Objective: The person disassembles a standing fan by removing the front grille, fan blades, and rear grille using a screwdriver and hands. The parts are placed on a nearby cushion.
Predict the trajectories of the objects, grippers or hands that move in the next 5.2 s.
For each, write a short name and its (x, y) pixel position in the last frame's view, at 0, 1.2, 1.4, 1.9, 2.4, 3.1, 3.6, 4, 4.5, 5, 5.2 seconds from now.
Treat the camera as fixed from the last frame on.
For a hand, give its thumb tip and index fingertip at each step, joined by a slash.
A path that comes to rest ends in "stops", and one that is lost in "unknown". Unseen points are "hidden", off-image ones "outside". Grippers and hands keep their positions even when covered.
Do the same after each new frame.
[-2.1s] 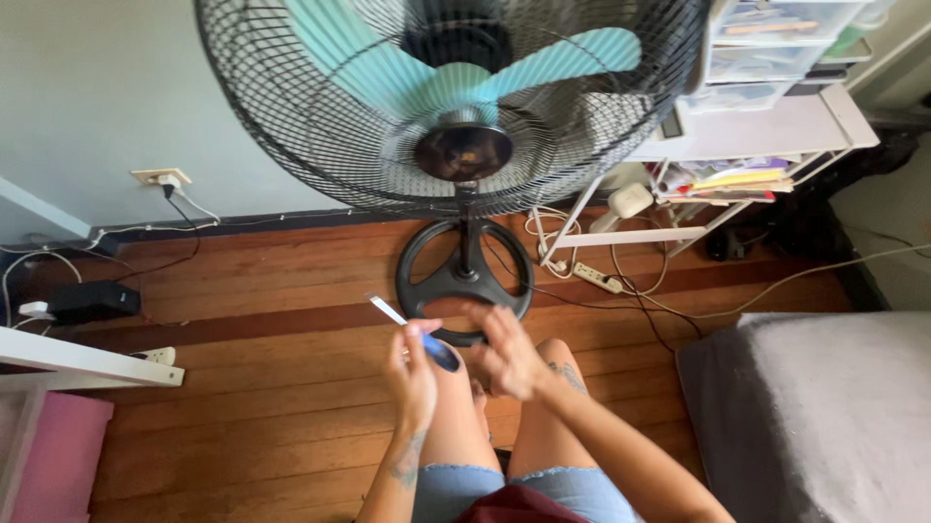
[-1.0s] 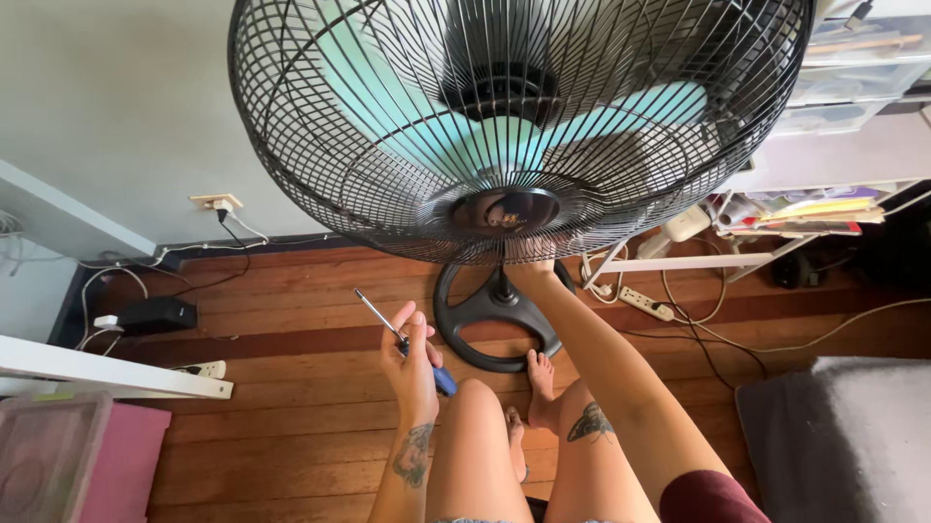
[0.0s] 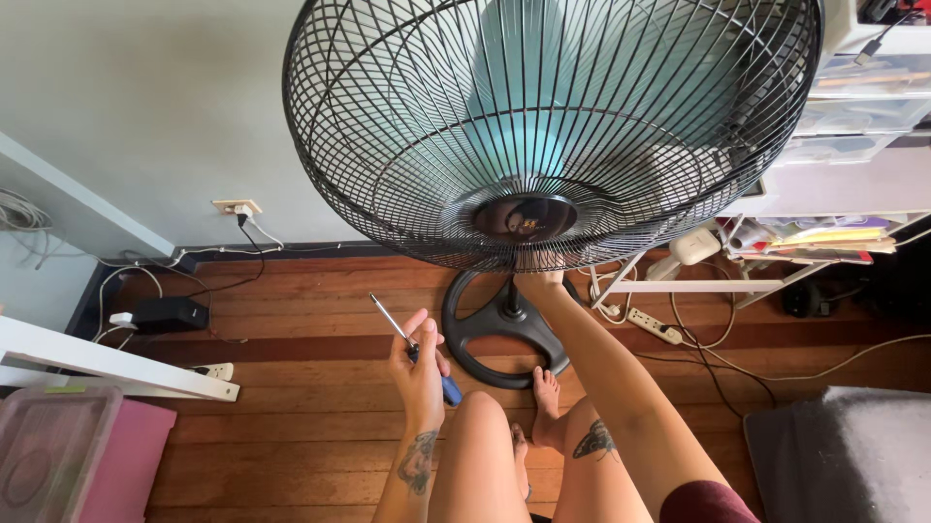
blue-handled screwdriver: (417, 353) (421, 345) (421, 345) (439, 364) (467, 449) (513, 488) outside outside (581, 475) (756, 343) (813, 228)
left hand: (429, 325)/(426, 312) (437, 318)/(433, 306) (437, 317)/(432, 305) (442, 341)/(454, 324) (466, 431)/(492, 414) (507, 467)/(537, 455) (489, 498)/(481, 478) (496, 495)/(487, 474) (525, 469)/(518, 444) (389, 338)/(343, 297) (360, 220)/(268, 170)
right hand: (518, 266)/(522, 243) (518, 262)/(523, 233) (524, 271)/(527, 244) (512, 350)/(510, 313) (546, 474)/(558, 435) outside/(537, 472) outside outside (602, 496)/(612, 475) (729, 313)/(716, 306) (777, 213)/(787, 180)

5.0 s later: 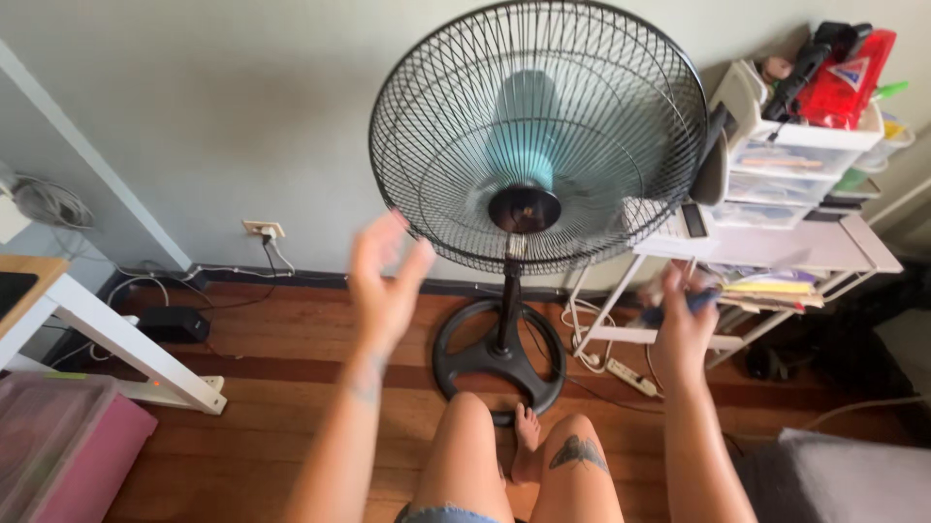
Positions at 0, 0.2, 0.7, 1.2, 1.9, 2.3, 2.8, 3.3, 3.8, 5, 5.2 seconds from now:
blue-handled screwdriver: (692, 302) (732, 224) (725, 185) (721, 183) (573, 382) (516, 468) (520, 465) (473, 415) (470, 409) (481, 365) (482, 362)
left hand: (427, 250)/(399, 219) (412, 177)/(351, 140) (423, 175)/(370, 125) (423, 175)/(368, 126) (533, 383)/(518, 342) (497, 447)/(507, 423) (505, 455)/(513, 443) (458, 412)/(464, 397) (455, 405)/(466, 384) (475, 358)/(482, 344) (479, 352)/(484, 343)
right hand: (672, 277)/(664, 277) (706, 210)/(716, 192) (694, 181)/(701, 165) (693, 179)/(698, 162) (546, 388)/(550, 389) (507, 491)/(509, 478) (508, 484)/(511, 471) (524, 390)/(521, 376) (507, 304)/(517, 266) (511, 273)/(515, 255) (508, 280)/(515, 256)

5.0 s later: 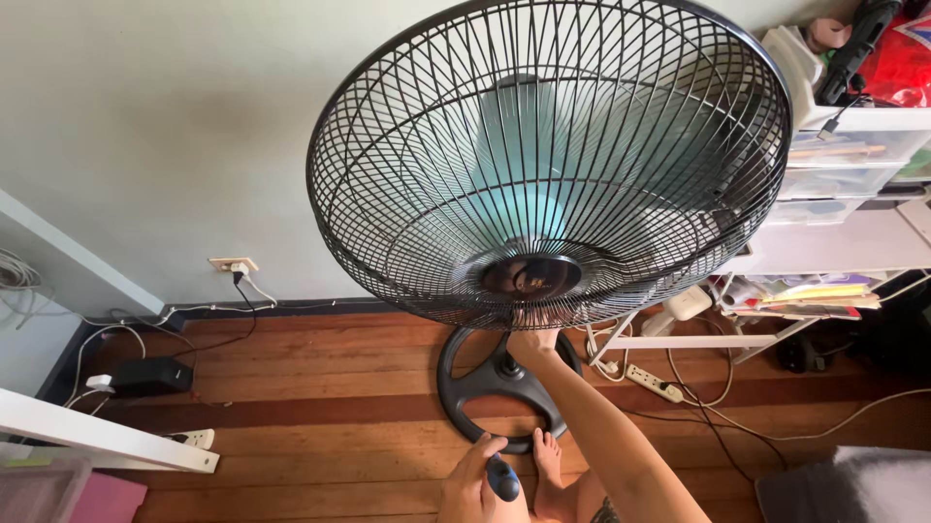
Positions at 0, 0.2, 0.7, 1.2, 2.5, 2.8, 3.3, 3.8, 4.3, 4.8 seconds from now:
blue-handled screwdriver: (498, 471) (499, 471) (520, 481) outside outside (556, 519) (788, 386) outside (828, 85) (787, 62)
left hand: (490, 461)/(497, 443) (494, 457)/(499, 444) (509, 471)/(518, 453) (524, 522)/(540, 487) outside/(543, 490) (527, 509)/(546, 485) (501, 384)/(445, 324) (491, 245)/(389, 106) (591, 216)/(542, 24) (595, 215)/(546, 33)
right hand: (518, 325)/(520, 301) (515, 333)/(520, 302) (516, 411)/(535, 350) outside/(572, 504) outside outside (770, 405)/(745, 402) (908, 199)/(869, 191) (875, 117)/(843, 96) (835, 69)/(810, 68)

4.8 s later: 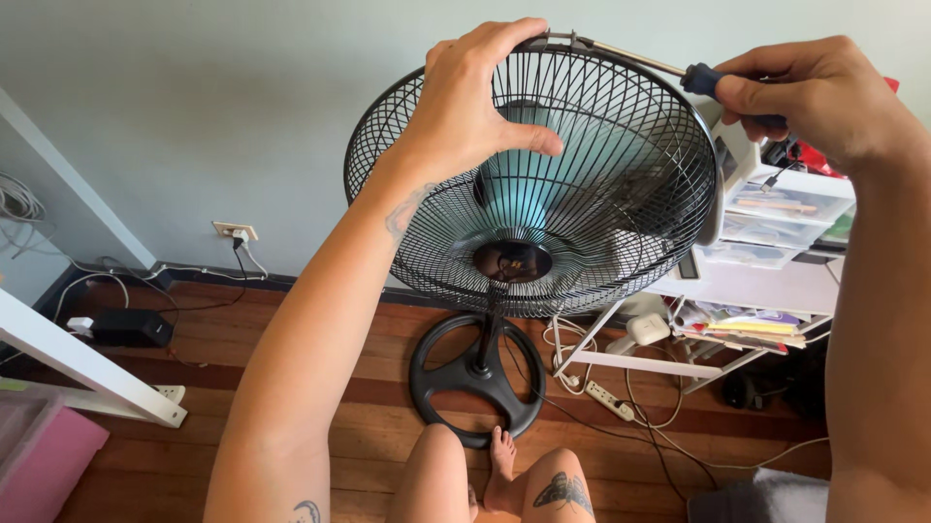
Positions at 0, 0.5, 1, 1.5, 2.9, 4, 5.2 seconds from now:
blue-handled screwdriver: (697, 78) (694, 75) (688, 91) (700, 62) (711, 62) (713, 61) (721, 52)
right hand: (722, 85)/(712, 85) (721, 84)/(706, 86) (709, 96)/(690, 106) (727, 57)/(728, 103) (716, 92)/(747, 53) (721, 99)/(750, 59) (734, 92)/(748, 24)

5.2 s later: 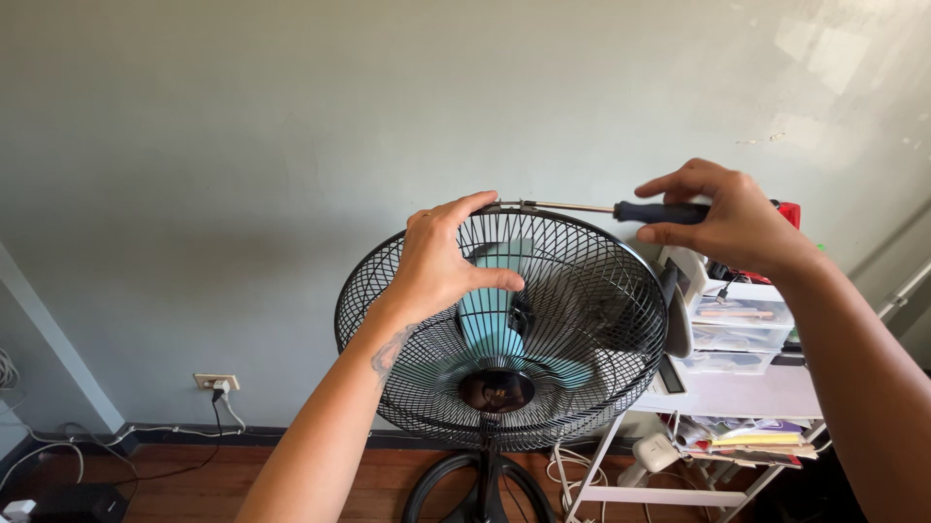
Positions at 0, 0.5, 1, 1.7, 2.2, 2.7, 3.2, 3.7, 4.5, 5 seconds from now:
blue-handled screwdriver: (623, 211) (621, 218) (623, 213) (622, 218) (620, 219) (621, 219) (634, 195) (521, 184) (529, 188) (624, 221)
left hand: (523, 292)/(492, 198) (521, 293)/(491, 200) (522, 289)/(489, 203) (523, 290)/(487, 205) (522, 291)/(489, 205) (523, 289)/(491, 204) (527, 288)/(480, 232) (545, 306)/(479, 238) (547, 313)/(484, 249) (543, 309)/(483, 244)
right hand: (637, 238)/(637, 192) (639, 244)/(665, 225) (635, 238)/(659, 213) (637, 209)/(642, 229) (628, 232)/(635, 218) (626, 241)/(641, 220) (616, 212)/(635, 201) (510, 205)/(538, 202) (514, 215)/(534, 201) (635, 235)/(632, 226)

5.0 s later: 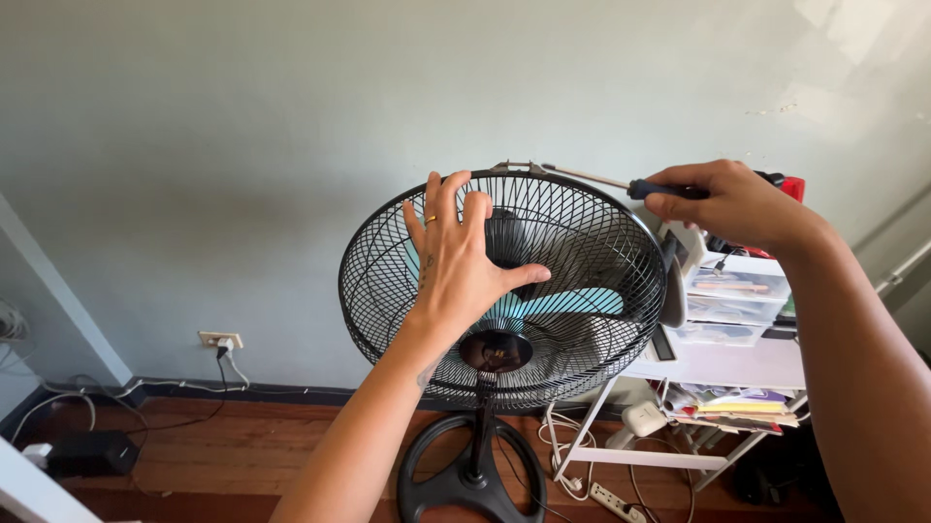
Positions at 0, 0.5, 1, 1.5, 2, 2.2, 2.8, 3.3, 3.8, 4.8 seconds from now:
blue-handled screwdriver: (637, 189) (633, 187) (628, 184) (628, 176) (631, 177) (633, 177) (634, 170) (636, 172) (636, 170) (552, 187)
left hand: (550, 278)/(490, 210) (551, 279)/(490, 214) (550, 275)/(481, 199) (547, 284)/(486, 174) (549, 280)/(486, 172) (549, 281)/(486, 172) (546, 281)/(484, 172) (546, 280)/(485, 173) (549, 282)/(504, 183) (495, 177)/(490, 171)
right hand: (649, 204)/(646, 194) (646, 196)/(639, 193) (642, 192)/(638, 204) (645, 201)/(647, 183) (636, 193)/(651, 175) (652, 167)/(653, 182) (646, 199)/(662, 168) (645, 201)/(668, 171) (636, 199)/(664, 165) (544, 200)/(575, 209)

